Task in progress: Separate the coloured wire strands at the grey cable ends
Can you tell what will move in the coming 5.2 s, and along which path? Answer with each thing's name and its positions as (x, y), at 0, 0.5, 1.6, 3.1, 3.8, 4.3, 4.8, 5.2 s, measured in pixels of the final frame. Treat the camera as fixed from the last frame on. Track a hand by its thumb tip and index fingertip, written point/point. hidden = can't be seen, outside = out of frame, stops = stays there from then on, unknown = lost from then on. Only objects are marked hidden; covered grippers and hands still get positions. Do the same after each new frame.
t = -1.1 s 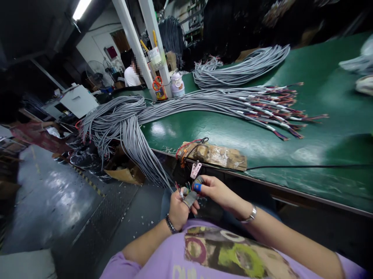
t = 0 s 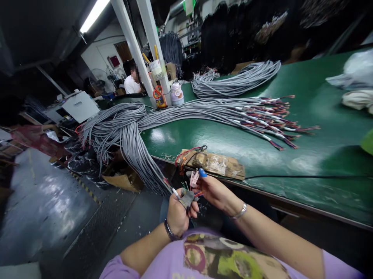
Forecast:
grey cable with coloured wire ends: (186, 197) (186, 197) (182, 198) (190, 206) (186, 201) (182, 198) (185, 200) (184, 202)
left hand: (192, 191)/(193, 199) (192, 192)/(193, 200) (186, 193)/(187, 200) (204, 207)/(200, 217) (192, 199)/(193, 207) (186, 194)/(189, 201) (191, 198)/(193, 205) (190, 199)/(192, 206)
right hand: (199, 171)/(193, 177) (201, 169)/(194, 178) (199, 172)/(194, 180) (195, 200)/(199, 203) (188, 195)/(194, 198) (197, 185)/(201, 194) (191, 192)/(192, 194) (201, 178)/(201, 183)

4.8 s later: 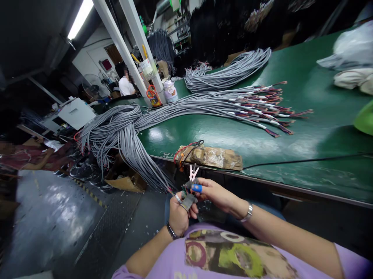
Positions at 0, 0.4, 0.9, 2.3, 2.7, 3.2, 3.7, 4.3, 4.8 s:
left hand: (192, 194)/(194, 201) (190, 195)/(193, 202) (188, 185)/(192, 194) (189, 186)/(193, 193) (187, 189)/(192, 196) (189, 187)/(193, 193) (189, 188)/(192, 194) (198, 196)/(199, 205) (197, 195)/(198, 204)
right hand: (191, 188)/(192, 190) (200, 173)/(200, 178) (198, 168)/(191, 177) (196, 168)/(191, 172) (195, 167)/(191, 171) (195, 168)/(190, 172) (198, 167)/(191, 174) (195, 191)/(196, 194) (193, 192)/(196, 194)

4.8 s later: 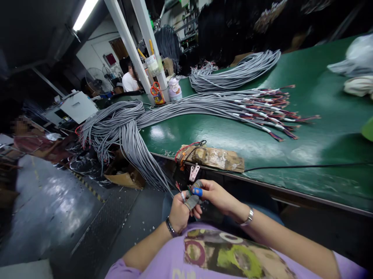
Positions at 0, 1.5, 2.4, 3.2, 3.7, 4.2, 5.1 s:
grey cable with coloured wire ends: (188, 196) (186, 189) (184, 188) (173, 195) (170, 202) (179, 221) (198, 208)
left hand: (197, 194)/(197, 203) (191, 185)/(194, 192) (188, 183)/(190, 190) (172, 183)/(181, 184) (173, 194)/(178, 195) (190, 206)/(195, 210) (206, 208)/(205, 213)
right hand: (193, 191)/(195, 193) (197, 165)/(192, 171) (198, 167)/(191, 173) (211, 182)/(208, 191) unknown

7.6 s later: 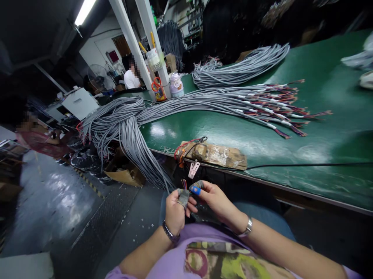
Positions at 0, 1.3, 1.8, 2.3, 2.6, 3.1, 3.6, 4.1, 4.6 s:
grey cable with coloured wire ends: (185, 192) (186, 193) (183, 190) (183, 193) (185, 189) (187, 190) (186, 190) (187, 194) (195, 202)
left hand: (188, 191)/(189, 196) (188, 193)/(189, 198) (186, 189)/(186, 192) (185, 190)/(187, 196) (190, 185)/(190, 191) (191, 186)/(192, 193) (188, 186)/(190, 194) (192, 191)/(192, 200) (202, 200)/(199, 209)
right hand: (192, 187)/(193, 192) (190, 189)/(192, 193) (190, 188)/(193, 192) (202, 165)/(195, 175) (196, 162)/(191, 171) (197, 162)/(191, 169) (197, 164)/(190, 173) (189, 187)/(192, 189) (198, 174)/(203, 178)

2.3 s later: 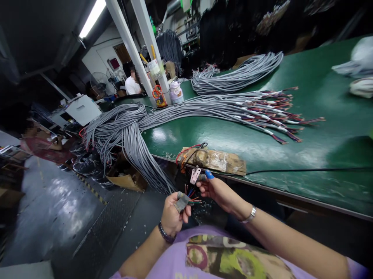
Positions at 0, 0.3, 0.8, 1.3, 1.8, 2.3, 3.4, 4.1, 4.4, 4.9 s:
grey cable with coloured wire ends: (185, 199) (188, 195) (189, 196) (188, 196) (190, 199) (198, 208) (190, 199) (185, 196) (188, 193) (189, 194)
left hand: (187, 196)/(189, 202) (192, 191)/(192, 197) (193, 192)/(194, 199) (191, 192)/(192, 200) (194, 197)/(194, 206) (205, 206)/(201, 214) (194, 196)/(195, 206) (187, 191)/(188, 198) (190, 190)/(190, 196) (192, 190)/(193, 198)
right hand: (203, 171)/(197, 181) (197, 169)/(193, 177) (198, 168)/(193, 175) (198, 171)/(192, 179) (192, 193)/(195, 195) (200, 180)/(205, 184) (192, 192)/(193, 193) (200, 172)/(196, 180) (199, 167)/(192, 175) (199, 167)/(194, 177)

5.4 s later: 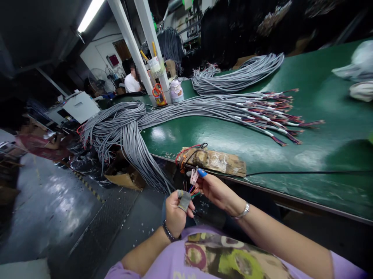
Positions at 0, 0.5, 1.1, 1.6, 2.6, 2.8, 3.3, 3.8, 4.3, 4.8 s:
grey cable with coloured wire ends: (186, 196) (188, 194) (187, 197) (191, 201) (191, 202) (189, 199) (185, 197) (187, 195) (188, 193) (187, 198)
left hand: (188, 194)/(189, 199) (189, 191)/(191, 195) (188, 195)/(190, 201) (197, 201)/(196, 208) (199, 202)/(199, 210) (193, 197)/(194, 204) (187, 193)/(189, 198) (191, 193)/(192, 198) (192, 191)/(191, 196) (191, 194)/(192, 201)
right hand: (198, 169)/(191, 175) (199, 169)/(192, 176) (196, 180)/(194, 189) (192, 195)/(196, 197) (193, 198)/(196, 200) (192, 193)/(195, 197) (191, 194)/(197, 197) (197, 170)/(193, 182) (198, 168)/(190, 173) (199, 168)/(191, 175)

